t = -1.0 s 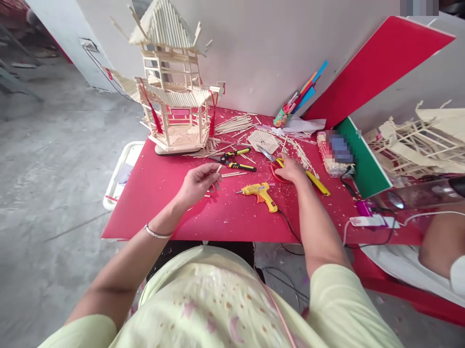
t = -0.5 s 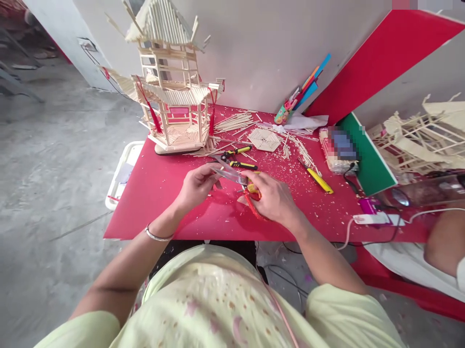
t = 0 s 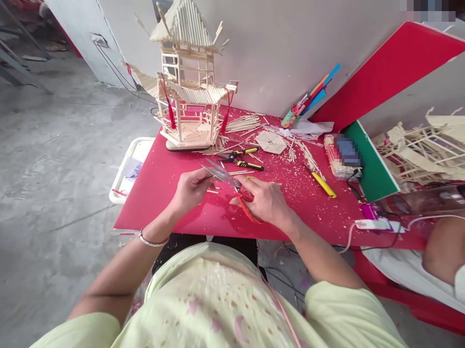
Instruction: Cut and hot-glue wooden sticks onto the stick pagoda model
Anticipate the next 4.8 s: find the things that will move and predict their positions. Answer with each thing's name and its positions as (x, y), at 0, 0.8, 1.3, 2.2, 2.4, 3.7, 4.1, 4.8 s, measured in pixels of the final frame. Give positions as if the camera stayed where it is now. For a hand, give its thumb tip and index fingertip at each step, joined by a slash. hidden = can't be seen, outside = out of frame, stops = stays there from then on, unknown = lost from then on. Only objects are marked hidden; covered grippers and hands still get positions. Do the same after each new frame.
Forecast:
scissors with red and yellow handles: (236, 186) (265, 172) (302, 177) stops
yellow hot glue gun: (265, 190) (265, 190) (265, 190) (236, 154) (225, 151) (227, 184) (230, 189) (244, 185)
short wooden stick: (211, 175) (198, 176) (198, 172) hidden hidden (224, 199) stops
left hand: (219, 178)/(220, 180) (199, 171)/(194, 174) (203, 163)/(199, 167) (196, 154)/(193, 156) (191, 151)/(190, 154) (175, 142)/(174, 141) (177, 149)/(176, 139) (179, 146)/(187, 141)
right hand: (231, 198)/(234, 176) (258, 182)/(268, 167) (285, 193)/(289, 183) (227, 164)/(239, 160) (218, 161)/(229, 159) (224, 195)/(230, 194) (229, 198)/(234, 199) (240, 194)/(246, 198)

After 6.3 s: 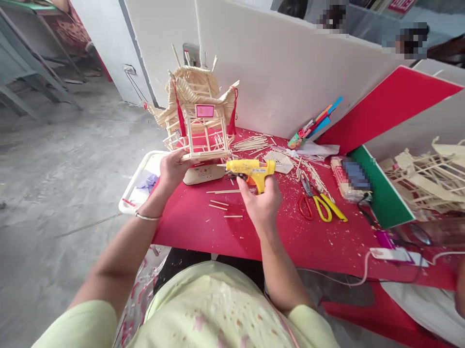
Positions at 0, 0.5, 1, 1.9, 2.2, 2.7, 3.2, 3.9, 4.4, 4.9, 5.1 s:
wooden stick pagoda model: (198, 114) (189, 116) (189, 116) (186, 117) (185, 118) (185, 117) (186, 116) stops
yellow hot glue gun: (252, 170) (240, 166) (237, 161) (226, 159) (227, 159) (236, 159) (245, 158) (273, 186) (276, 206) stops
short wooden stick: (233, 217) (233, 217) (233, 217) (233, 217) (233, 217) (233, 217) (233, 217) (233, 217) (233, 217) (234, 204) (237, 190)
left hand: (195, 159)/(192, 159) (191, 164)/(188, 167) (190, 165)/(186, 168) (190, 165)/(181, 172) (191, 165)/(181, 171) (190, 165)/(182, 171) (191, 164)/(184, 169) (191, 165)/(186, 167) unknown
right hand: (241, 179)/(255, 177) (233, 174)/(249, 170) (235, 170)/(250, 165) (235, 170)/(239, 163) (237, 170)/(240, 163) (244, 171)/(246, 163) (251, 171)/(254, 165) (264, 194)/(275, 196) (248, 215)/(248, 213) (236, 204)/(233, 204) (237, 191)/(230, 188)

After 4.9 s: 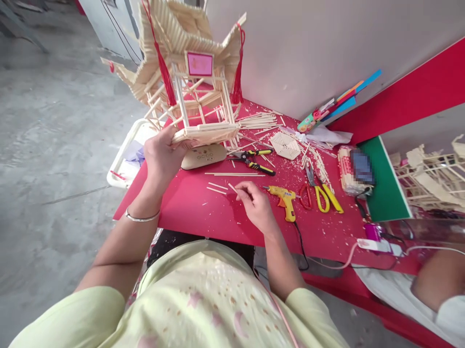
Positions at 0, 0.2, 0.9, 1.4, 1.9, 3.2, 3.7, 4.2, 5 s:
short wooden stick: (235, 189) (242, 175) (223, 131) (226, 132) (212, 136) (208, 134) (209, 136) (205, 134) hidden
right hand: (238, 190)/(234, 190) (243, 177)/(234, 172) (225, 149)/(219, 137) (227, 148)/(219, 135) (214, 146)/(210, 140) (214, 147)/(203, 135) (213, 151)/(207, 137) (214, 152)/(202, 136) (288, 209)/(292, 200)

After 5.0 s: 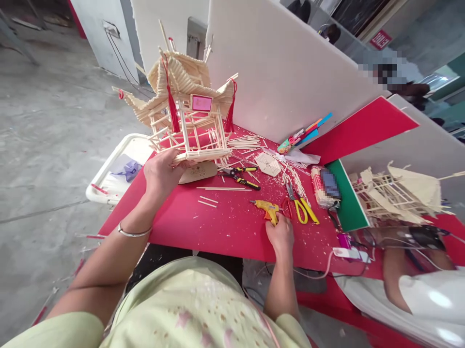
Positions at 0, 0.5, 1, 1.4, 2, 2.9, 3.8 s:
yellow hot glue gun: (269, 209) (285, 183) (243, 152) (239, 151) (244, 151) (256, 153) (246, 153)
right hand: (273, 221)/(277, 213) (272, 197)/(273, 193) (242, 164)/(252, 157) (241, 163)/(249, 156) (247, 163)/(252, 156) (259, 164)/(262, 160) (250, 163)/(253, 158)

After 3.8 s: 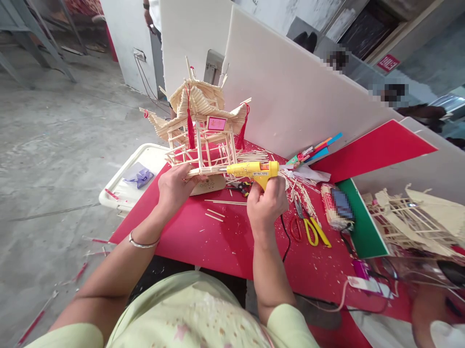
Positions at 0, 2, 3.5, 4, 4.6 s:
yellow hot glue gun: (256, 171) (280, 227) stops
short wooden stick: (216, 213) (216, 213) (220, 172) stops
right hand: (260, 181)/(263, 176) (226, 215)/(224, 216) (227, 169)/(226, 169) (229, 170)/(222, 169) (230, 170)/(220, 169)

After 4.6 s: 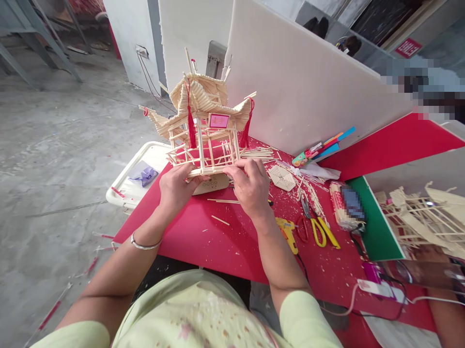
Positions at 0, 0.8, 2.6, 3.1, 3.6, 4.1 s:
right hand: (233, 169)/(223, 169) (239, 171)/(237, 167) (225, 225)/(225, 226) (225, 223)/(224, 225) stops

